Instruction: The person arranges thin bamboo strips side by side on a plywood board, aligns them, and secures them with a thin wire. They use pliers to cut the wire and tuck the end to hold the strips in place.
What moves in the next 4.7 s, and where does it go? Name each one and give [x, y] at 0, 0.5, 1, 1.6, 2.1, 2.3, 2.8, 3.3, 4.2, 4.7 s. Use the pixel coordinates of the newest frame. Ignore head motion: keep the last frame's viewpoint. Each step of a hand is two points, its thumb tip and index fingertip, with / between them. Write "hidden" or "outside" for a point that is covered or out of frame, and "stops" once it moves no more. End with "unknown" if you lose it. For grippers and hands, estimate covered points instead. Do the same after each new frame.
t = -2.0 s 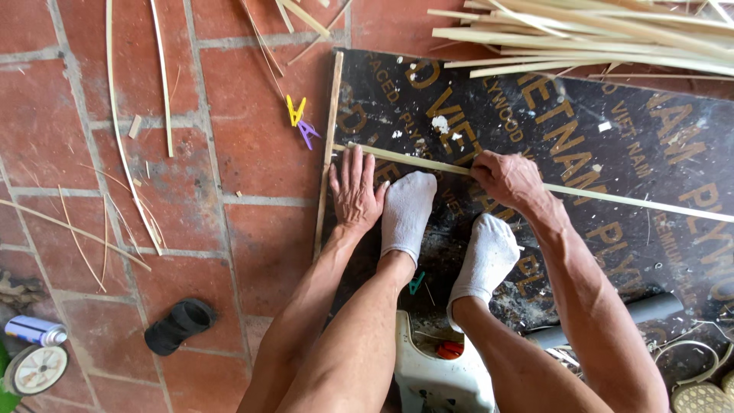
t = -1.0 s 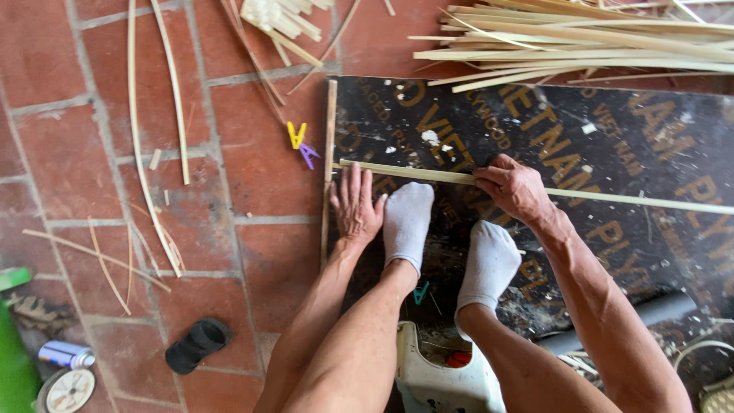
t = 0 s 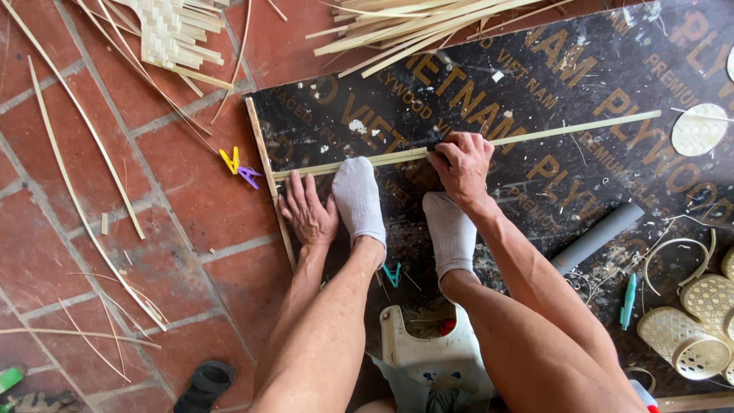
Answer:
teal pen: [628, 301] [628, 301] [628, 301] [612, 309] [504, 176] [455, 166] [438, 170] [437, 169] [435, 167] [499, 133]
long pale bamboo strip: [468, 145] [458, 157] stops
left hand: [333, 197]/[308, 175] [324, 198]/[301, 176] [322, 210]/[307, 189] [350, 209]/[346, 185] [377, 203]/[379, 170] stops
right hand: [430, 157]/[439, 149] [442, 191]/[447, 187] [512, 329]/[515, 326] [608, 302]/[625, 286] [484, 180]/[477, 182] [430, 165]/[433, 167] [419, 170]/[420, 165] [418, 168]/[419, 165] [416, 168]/[418, 165] [477, 119]/[472, 111]

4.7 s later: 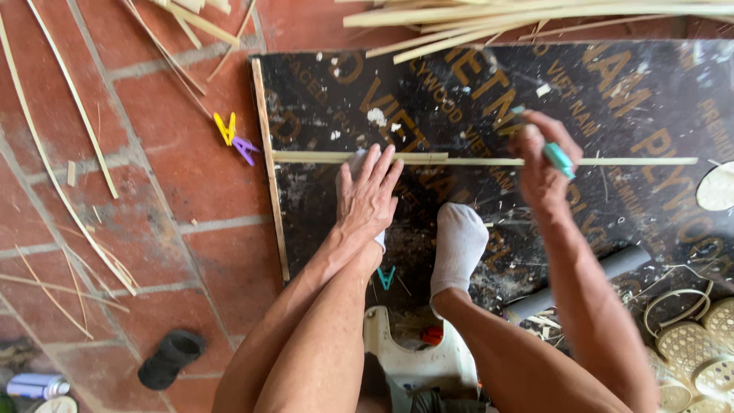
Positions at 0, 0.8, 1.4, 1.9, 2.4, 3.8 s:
teal pen: [550, 151] outside [462, 129] [479, 132] [462, 152] [468, 153]
long tan bamboo strip: hidden hidden [476, 119] [467, 123] [484, 143] [502, 153]
left hand: [394, 199]/[398, 160] [396, 186]/[394, 154] [360, 149]/[346, 127] [341, 159]/[324, 134] [340, 167]/[320, 141] [335, 173]/[320, 148]
right hand: [524, 125]/[519, 115] outside [445, 126]/[445, 119] [462, 127]/[461, 121] [457, 156]/[445, 135] [445, 153]/[443, 151]

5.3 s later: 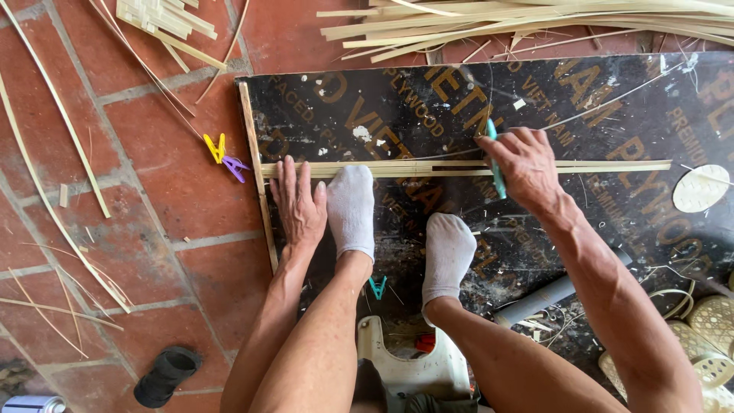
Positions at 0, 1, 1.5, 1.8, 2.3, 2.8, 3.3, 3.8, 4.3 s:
teal pen: [495, 159] [476, 163] [475, 179] [483, 188] [506, 195] [687, 118] [689, 141] [547, 141] [582, 134]
long tan bamboo strip: [468, 163] [465, 163] [520, 161] [501, 185] [547, 181] [708, 108] [710, 132] [565, 123] [149, 63]
left hand: [322, 187]/[306, 164] [372, 165]/[371, 156] [393, 184]/[395, 189] [371, 185]/[371, 197] [7, 189]/[5, 186] [221, 228]/[185, 218] [302, 189]/[289, 165] [360, 176]/[356, 155] [183, 155]/[191, 162]
right hand: [493, 158]/[481, 139] [470, 160]/[456, 144] [475, 174]/[466, 157] [478, 179]/[469, 167] [498, 185]/[490, 183] [675, 110]/[680, 110] [691, 136]/[680, 127] [544, 124]/[524, 115] [578, 146]/[581, 115]

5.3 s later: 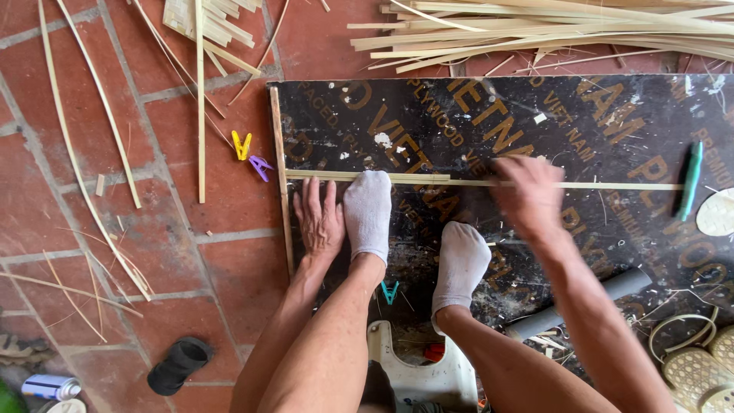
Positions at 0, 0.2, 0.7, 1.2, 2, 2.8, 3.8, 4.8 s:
long pale bamboo strip: [484, 184] [484, 184] [484, 184] [484, 184] [484, 184] [484, 184] [475, 196] [469, 210]
short bamboo strip: [367, 176] [367, 176] [528, 143] outside outside [606, 263] stops
left hand: [340, 207]/[331, 183] [340, 206]/[328, 183] [338, 205]/[326, 182] [334, 202]/[320, 180] [332, 203]/[319, 180] [339, 199]/[325, 174] [353, 210]/[333, 185] [332, 184]/[305, 167]
right hand: [497, 185]/[500, 165] [428, 184]/[432, 173] [540, 224]/[541, 219] [650, 267]/[650, 266] [660, 254]/[659, 258] [572, 219]/[582, 206] [519, 200]/[527, 198] [490, 212]/[495, 207]

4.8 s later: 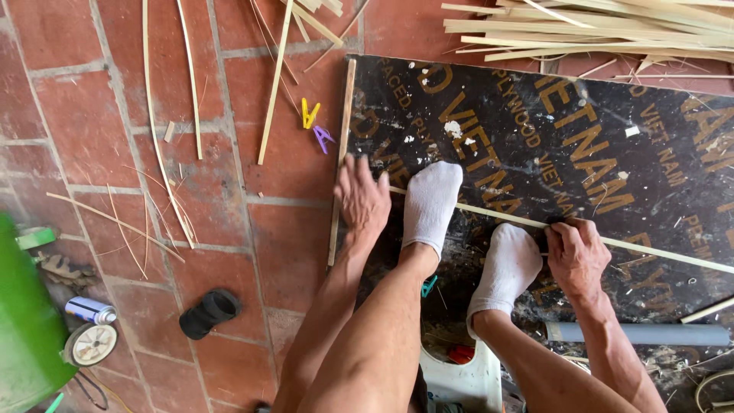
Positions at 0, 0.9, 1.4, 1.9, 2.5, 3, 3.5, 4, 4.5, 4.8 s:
left hand: [388, 173]/[365, 151] [394, 189]/[369, 162] [398, 210]/[380, 183] [377, 205]/[358, 176] [402, 213]/[385, 183] [399, 211]/[381, 183] [397, 209]/[385, 183] [394, 207]/[383, 182] [392, 212]/[381, 187] [392, 202]/[373, 180]
right hand: [550, 230]/[557, 226] [551, 227]/[558, 223] [548, 228]/[555, 223] [549, 226]/[558, 223] [551, 228]/[558, 223] [538, 223]/[545, 217] [539, 226]/[545, 222] [556, 211]/[565, 200] outside [681, 117]/[678, 116]

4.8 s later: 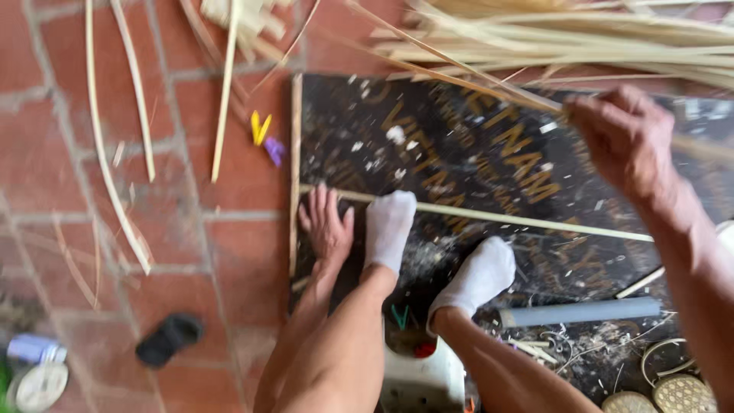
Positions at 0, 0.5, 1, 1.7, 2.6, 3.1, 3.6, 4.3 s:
long tan bamboo strip: [562, 111] [506, 151] [478, 193] [467, 190] [473, 207] stops
long tan bamboo strip: [562, 108] [520, 147] [498, 193] [487, 189] [514, 196] [513, 203] [503, 213] [483, 206]
right hand: [575, 113]/[572, 111] [516, 158]/[524, 154] [499, 201]/[498, 197] [492, 197]/[495, 193] [519, 207]/[525, 199] [512, 210]/[518, 205] [505, 218]/[508, 212] [487, 207]/[488, 199]

